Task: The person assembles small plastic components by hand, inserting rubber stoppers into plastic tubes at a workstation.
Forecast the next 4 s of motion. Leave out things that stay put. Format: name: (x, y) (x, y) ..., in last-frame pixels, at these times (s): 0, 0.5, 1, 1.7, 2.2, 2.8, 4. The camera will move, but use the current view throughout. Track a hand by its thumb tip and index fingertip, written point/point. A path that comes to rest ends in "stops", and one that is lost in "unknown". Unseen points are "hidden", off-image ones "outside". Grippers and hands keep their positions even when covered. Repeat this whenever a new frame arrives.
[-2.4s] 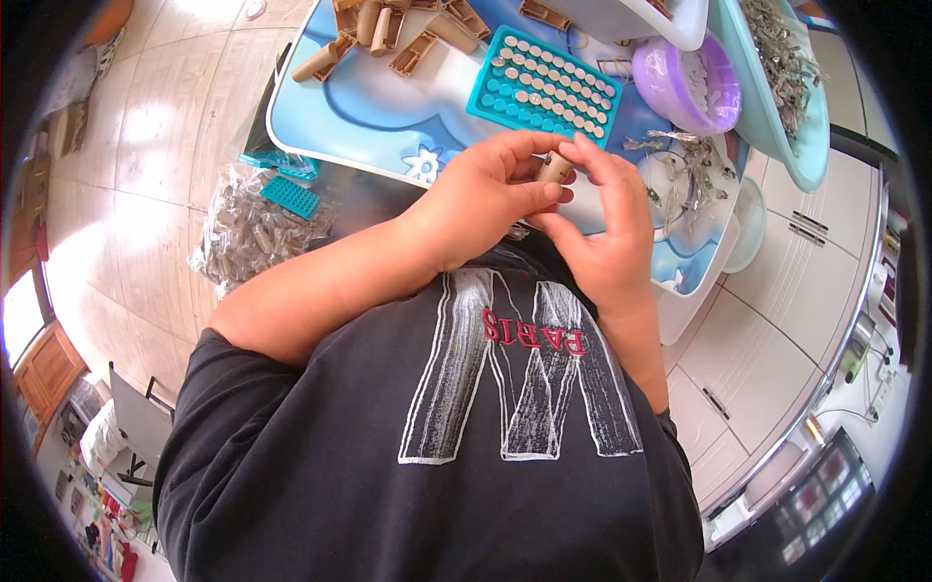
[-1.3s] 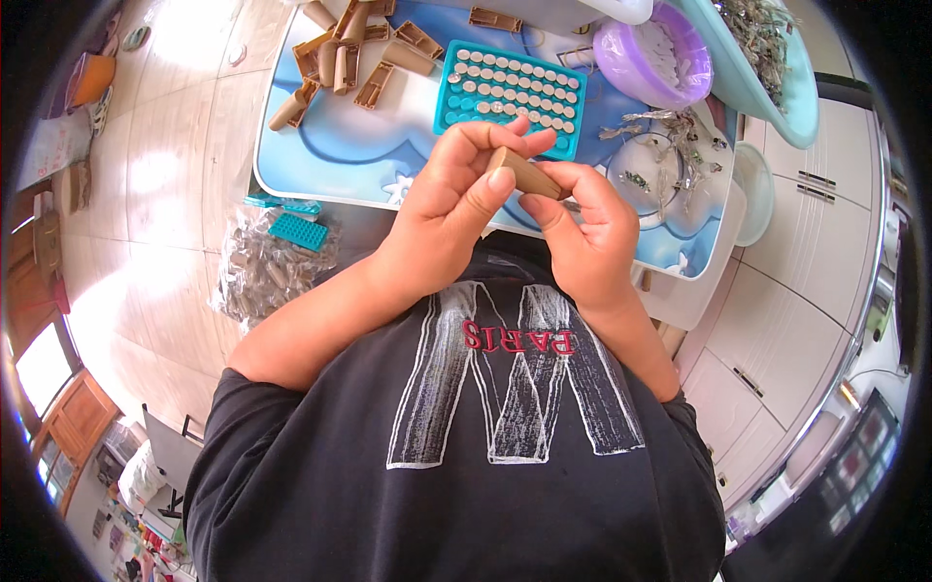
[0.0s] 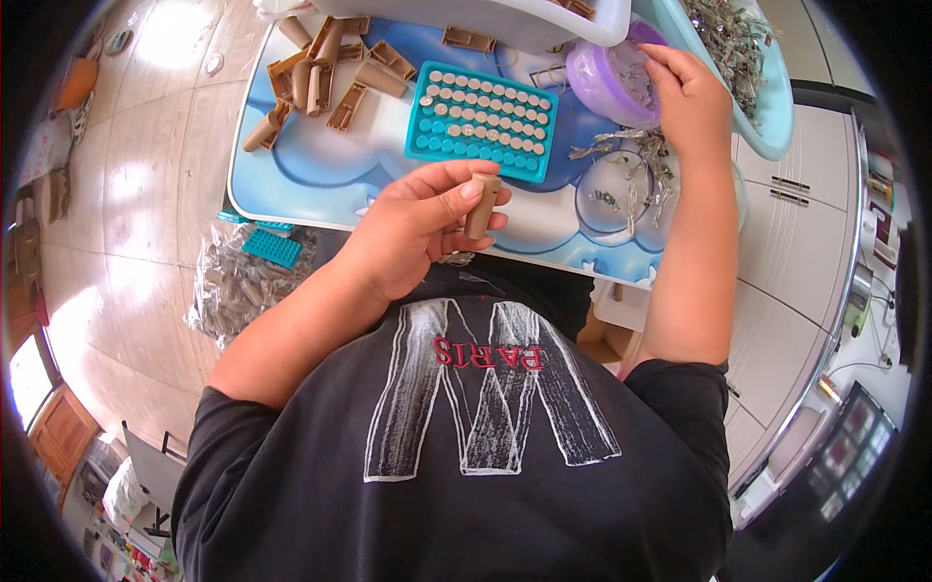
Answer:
brown cork-shaped light with wire: (482, 205) (486, 209) (485, 208) (493, 210) (498, 218) (495, 208) (752, 286)
small clear plastic tab: hidden (668, 79) (513, 192) (514, 195) (514, 201) (510, 192) hidden
left hand: (470, 177)/(493, 170) (479, 183)/(498, 186) (477, 181)/(500, 186) (484, 183)/(504, 186) (494, 191)/(512, 199) (487, 181)/(505, 189) (343, 133)/(331, 120)
right hand: (650, 58)/(647, 49) (673, 91)/(675, 83) (525, 203)/(532, 197) (528, 209)/(534, 197) (526, 205)/(532, 201) (513, 204)/(526, 198) (756, 282)/(733, 279)

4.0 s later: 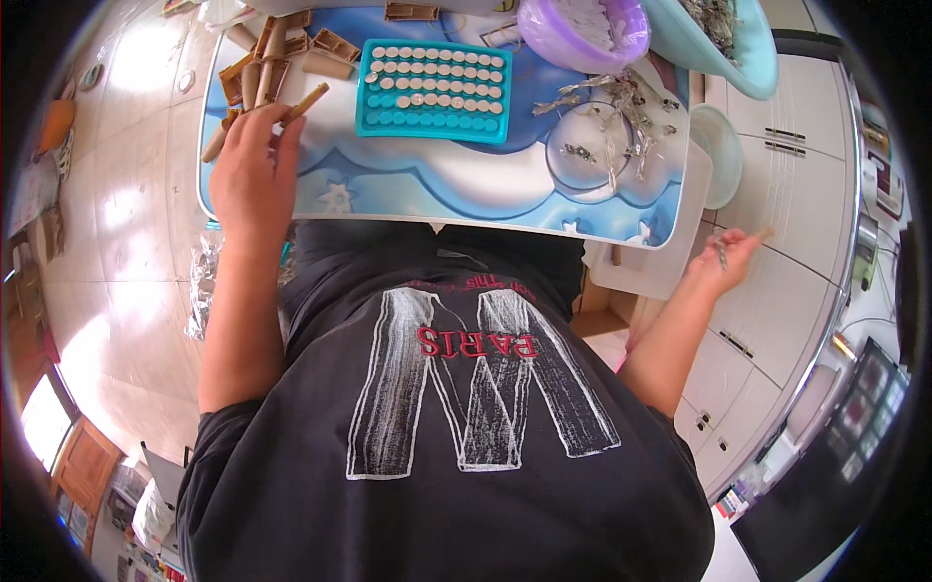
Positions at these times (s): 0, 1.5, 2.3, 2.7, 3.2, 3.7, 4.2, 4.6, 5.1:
brown plastic battery half-shell: (303, 105) (443, 238) (433, 185) (421, 176) (424, 181) (407, 183) (438, 180) (439, 181) (441, 187)
bundled LED wire string: (600, 154) (592, 144) (513, 242) (490, 242) (459, 227) (473, 228) (428, 249) stops
left hand: (299, 124)/(288, 113) (438, 223)/(459, 198) (432, 155)/(459, 140) (459, 168)/(467, 180) (468, 182)/(460, 177) (423, 145)/(461, 158) (421, 145)/(457, 135) (418, 148)/(458, 140) (429, 151)/(455, 145)
right hand: (759, 235)/(734, 232) (666, 132)/(657, 120) (510, 168)/(491, 143) (483, 166)/(475, 152) (487, 166)/(489, 148) (499, 165)/(503, 156) (456, 154)/(465, 143) stops

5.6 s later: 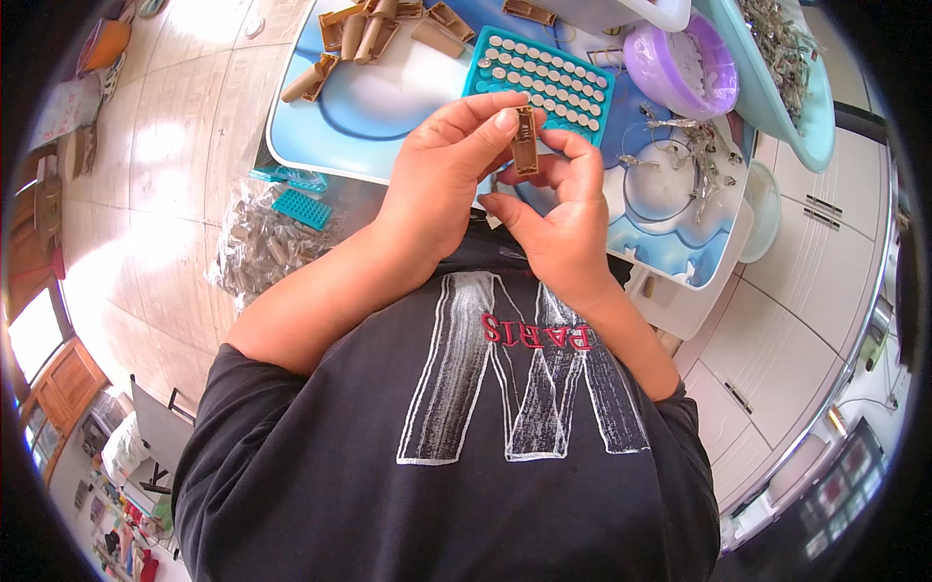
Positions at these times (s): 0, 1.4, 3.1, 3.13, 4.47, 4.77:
brown plastic battery half-shell: (524, 141) (507, 165) (496, 137) stops
bundled LED wire string: (491, 218) (483, 221) (474, 199) stops
silver button battery: hidden hidden hidden hidden (527, 109) (503, 113)
left hand: (503, 109)/(520, 98) (503, 141)/(519, 132) (481, 117)/(496, 112) stops
right hand: (488, 191)/(541, 139) (531, 157)/(539, 153) (527, 114)/(536, 106) (521, 116)/(532, 108) (537, 115)/(544, 106) (512, 120)/(523, 114)

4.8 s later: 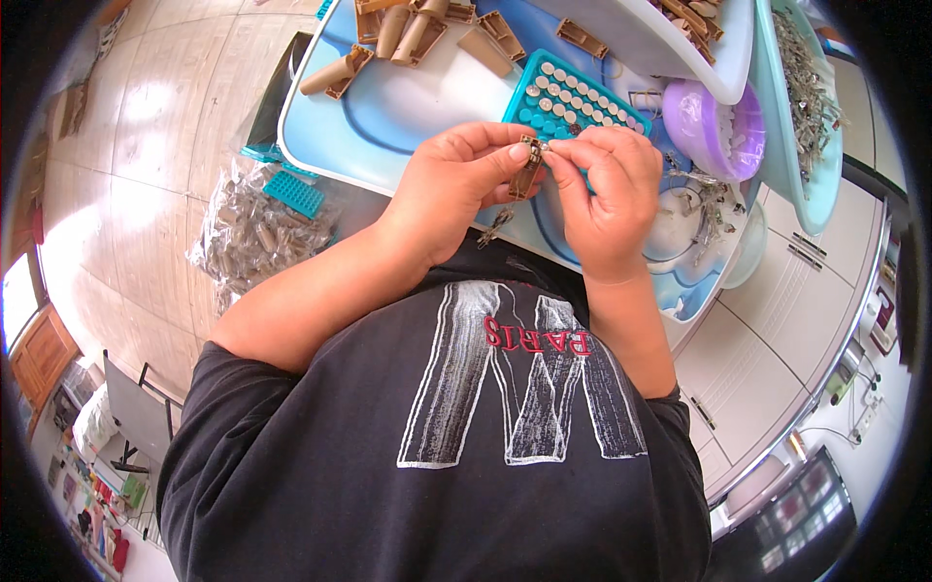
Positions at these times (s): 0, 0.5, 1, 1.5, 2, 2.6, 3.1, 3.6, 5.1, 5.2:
brown plastic battery half-shell: (526, 170) (522, 170) (513, 172) (507, 168) (500, 167) (482, 162) (480, 166) (487, 173) (554, 216) (553, 216)
brown plastic half-tube cover: (412, 38) (412, 38) (412, 38) (412, 38) (412, 38) (412, 38) (433, 53) (445, 45) (573, 226) (569, 225)
bundled LED wire string: (495, 227) (493, 230) (484, 230) (478, 236) (473, 236) (464, 232) (469, 234) (474, 238) (522, 267) (523, 268)
left hand: (523, 143)/(532, 139) (522, 147)/(531, 140) (521, 149)/(529, 144) (510, 148)/(525, 150) (502, 142)/(522, 144) (483, 134)/(500, 132) (478, 134)/(498, 130) (484, 141)/(503, 140) (549, 160)/(582, 182) (554, 162)/(587, 185)
right hand: (552, 156)/(566, 154) (539, 160)/(551, 153) (536, 173)/(540, 159) (548, 162)/(552, 147) (539, 153)/(543, 139) (417, 59)/(413, 33) (430, 54)/(440, 27) (430, 49)/(421, 30) (555, 260)/(611, 199) (546, 258)/(602, 194)

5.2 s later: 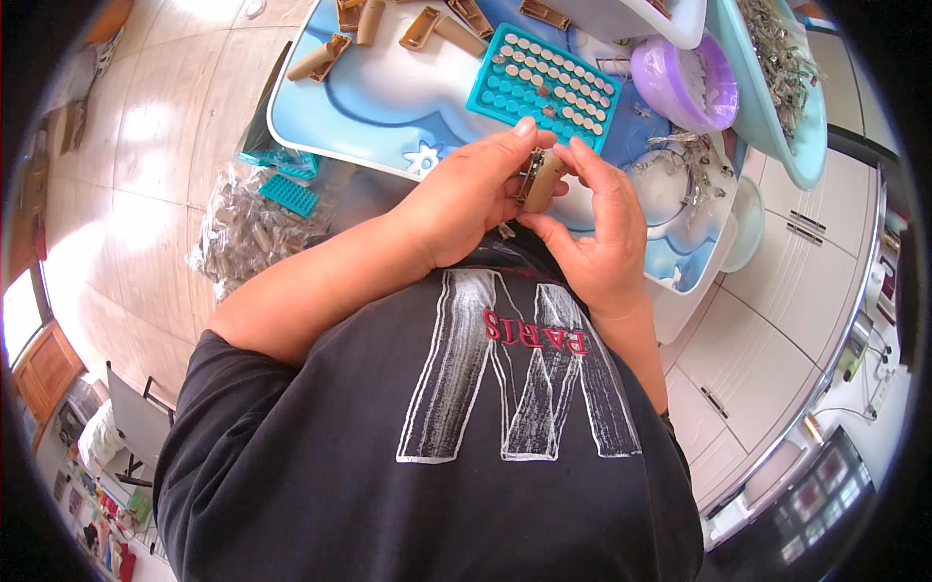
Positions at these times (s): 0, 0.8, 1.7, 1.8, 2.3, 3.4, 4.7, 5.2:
brown plastic battery half-shell: (529, 176) (546, 175) (553, 168) (553, 171) (554, 170) (522, 166) (528, 175) (529, 175)
brown plastic half-tube cover: (545, 182) (558, 175) (561, 163) (561, 166) (562, 166) (529, 168) (535, 177) (536, 177)
small clear plastic tab: hidden hidden hidden hidden hidden (717, 61) (552, 168) (551, 167)
left hand: (522, 119)/(561, 146) (550, 193)/(552, 120) (546, 172)/(560, 130) (541, 171)/(557, 135) (544, 175)/(556, 146) (521, 136)/(538, 142) (534, 141)/(553, 158) (533, 149)/(555, 161)
right hand: (527, 220)/(572, 144) (544, 198)/(574, 142) (559, 191)/(559, 162) (557, 195)/(562, 170) (558, 195)/(557, 178) (713, 66)/(710, 56) (550, 174)/(571, 166) (555, 174)/(566, 169)

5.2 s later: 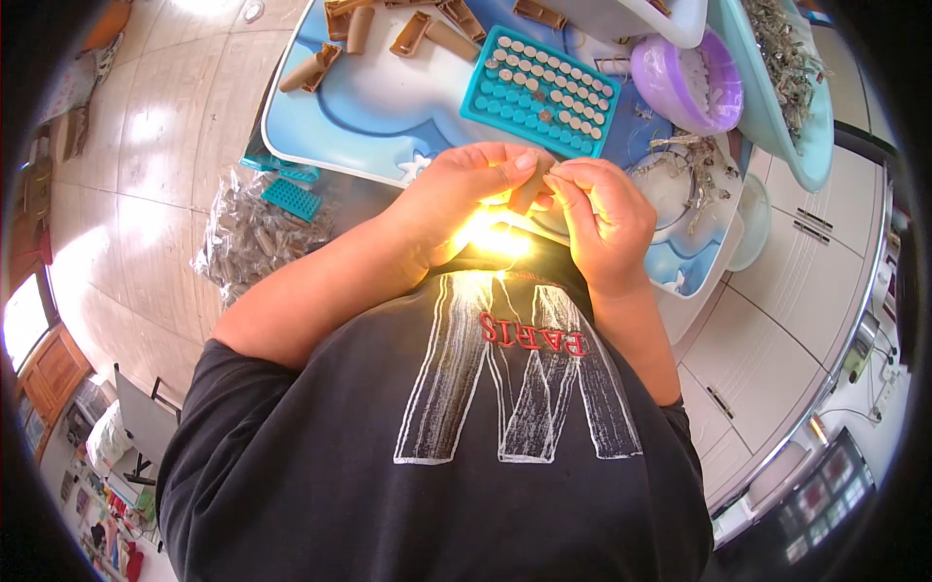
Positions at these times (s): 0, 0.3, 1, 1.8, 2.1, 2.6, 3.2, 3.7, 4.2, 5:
brown plastic battery half-shell: (527, 182) (529, 181) (532, 177) (594, 191) (776, 279) hidden hidden hidden hidden hidden
brown plastic half-tube cover: (534, 183) (536, 181) (539, 177) (600, 188) (780, 277) hidden hidden hidden hidden hidden
brown plastic half-shell: (453, 41) (453, 41) (453, 41) (453, 41) (456, 43) (428, 9) (481, 147) (519, 272) (516, 216) (568, 242)
bundled LED wire string: (498, 240) (502, 241) (522, 242) (581, 268) (724, 294) hidden hidden hidden hidden hidden
bundled LED wire string: hidden hidden hidden hidden hidden hidden (694, 196) (694, 196) (657, 196) (621, 254)
left hand: (530, 156)/(554, 167) (530, 152)/(558, 166) (528, 148)/(550, 153) (517, 127)/(514, 118) (450, 35)/(461, 14) (431, 17)/outside (488, 288)/(491, 272) (523, 274)/(533, 269) (550, 185)/(562, 205) (594, 250)/(621, 230)
right hand: (554, 181)/(565, 175) (564, 178)/(570, 175) (562, 170)/(565, 163) (591, 215)/(609, 229) (759, 284)/(742, 274) (676, 287)/(663, 288) (720, 235)/(732, 222) (766, 233)/(759, 225) (656, 208)/(671, 202) (644, 250)/(623, 245)

